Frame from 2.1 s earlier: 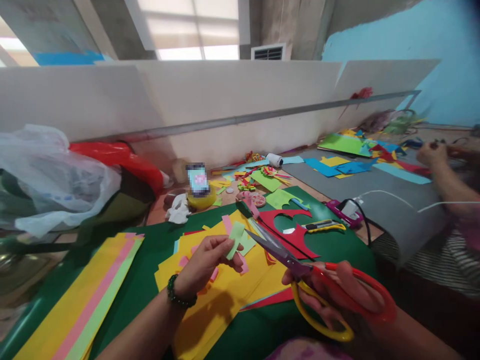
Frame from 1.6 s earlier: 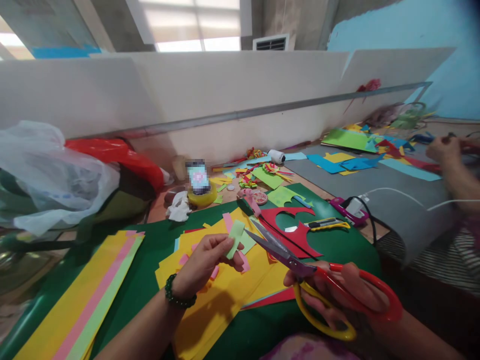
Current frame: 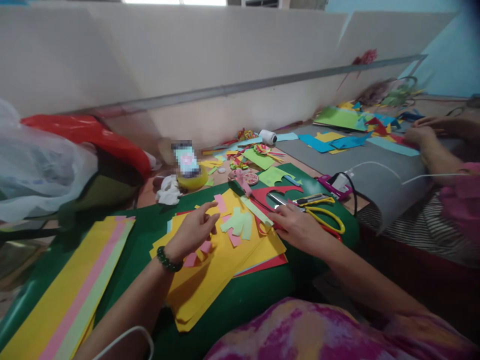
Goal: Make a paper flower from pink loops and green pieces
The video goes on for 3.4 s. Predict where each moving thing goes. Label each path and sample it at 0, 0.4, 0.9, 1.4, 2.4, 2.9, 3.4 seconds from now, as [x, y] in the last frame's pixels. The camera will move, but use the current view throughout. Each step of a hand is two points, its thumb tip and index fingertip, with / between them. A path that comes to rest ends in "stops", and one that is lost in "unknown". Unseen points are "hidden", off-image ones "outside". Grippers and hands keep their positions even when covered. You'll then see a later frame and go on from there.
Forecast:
light green paper strip: [257, 211] [258, 211] [242, 236] [246, 244] [243, 238] [244, 244] [249, 253]
left hand: [222, 213]/[220, 206] [231, 218]/[227, 236] [248, 235]/[246, 247] [246, 238]/[247, 256] [245, 231]/[238, 237] [247, 255]/[247, 260] [253, 259]/[256, 261]
right hand: [279, 223]/[271, 219] [268, 218]/[267, 223] [249, 240]/[247, 245] [250, 230]/[253, 232] [248, 246]/[250, 231] [248, 249]/[246, 239] [256, 252]/[248, 246]

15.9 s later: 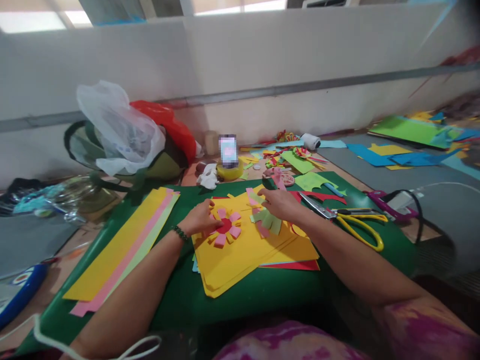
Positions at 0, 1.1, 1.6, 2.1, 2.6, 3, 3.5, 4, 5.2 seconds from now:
light green paper strip: [257, 195] [248, 207] [248, 207] [248, 207] [236, 206] [241, 223] [247, 238] [251, 241] [255, 234]
light green paper strip: hidden hidden [222, 199] [212, 201] [208, 203] stops
left hand: [224, 224]/[215, 208] [223, 196]/[220, 210] [227, 201]/[220, 204] [216, 201]/[216, 198] [239, 209]/[237, 219] [242, 217]/[235, 226] [241, 234]/[249, 240] [244, 243]/[249, 250] [249, 237]/[248, 249]
right hand: [266, 201]/[259, 194] [251, 199]/[253, 203] [253, 199]/[251, 195] [258, 208]/[257, 210] [243, 215]/[245, 218] [245, 212]/[242, 202] [286, 212]/[281, 210] [271, 228]/[269, 229] [307, 206]/[311, 205]

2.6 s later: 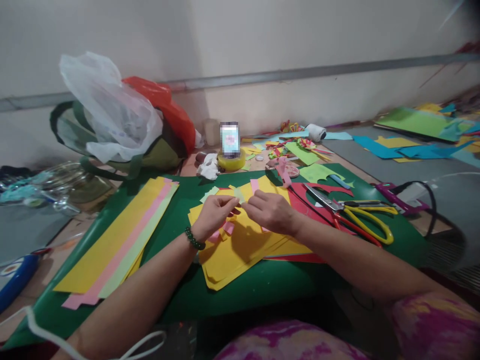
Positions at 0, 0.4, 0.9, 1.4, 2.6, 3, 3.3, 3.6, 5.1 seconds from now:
pink hot glue gun: [282, 174] [282, 174] [282, 174] [282, 174] [282, 174] [281, 164] [311, 139] [315, 181] [284, 220]
light green paper strip: [239, 196] [244, 213] [250, 230] [254, 232] [259, 225] [254, 226] stops
left hand: [243, 198]/[239, 210] [246, 208]/[238, 216] [244, 225]/[252, 231] [248, 234]/[252, 241] [252, 228]/[251, 240] [247, 227]/[246, 238] stops
right hand: [247, 205]/[248, 209] [249, 202]/[245, 192] [293, 202]/[288, 200] [275, 220]/[272, 221] [314, 197]/[317, 196] [282, 173]/[282, 173] [308, 159]/[309, 161] [313, 198]/[316, 203] [281, 232]/[287, 234]

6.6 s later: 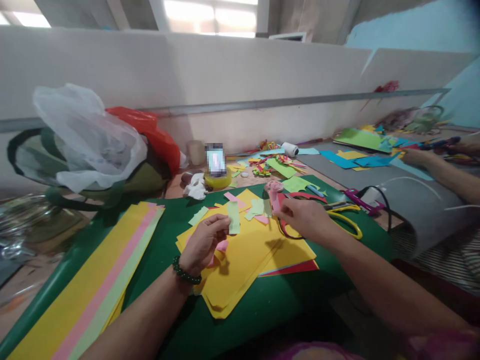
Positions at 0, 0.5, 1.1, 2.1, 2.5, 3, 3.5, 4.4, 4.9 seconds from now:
light green paper strip: [233, 218] [234, 222] [244, 225] [246, 227] [246, 231] [247, 231] [245, 232] [239, 232] [237, 228]
left hand: [234, 218]/[228, 224] [239, 220]/[231, 232] [241, 227]/[243, 237] [242, 231]/[241, 244] [242, 232]/[244, 242] [244, 232]/[246, 243] [248, 233]/[246, 237] [242, 232]/[241, 233] [243, 229]/[241, 234]
right hand: [273, 210]/[281, 215] [242, 234]/[239, 236] [243, 219]/[251, 222] [243, 232]/[246, 217] [244, 227]/[248, 214] [244, 227]/[247, 215] [243, 229]/[244, 215] [247, 232]/[243, 217] [248, 229]/[244, 215]

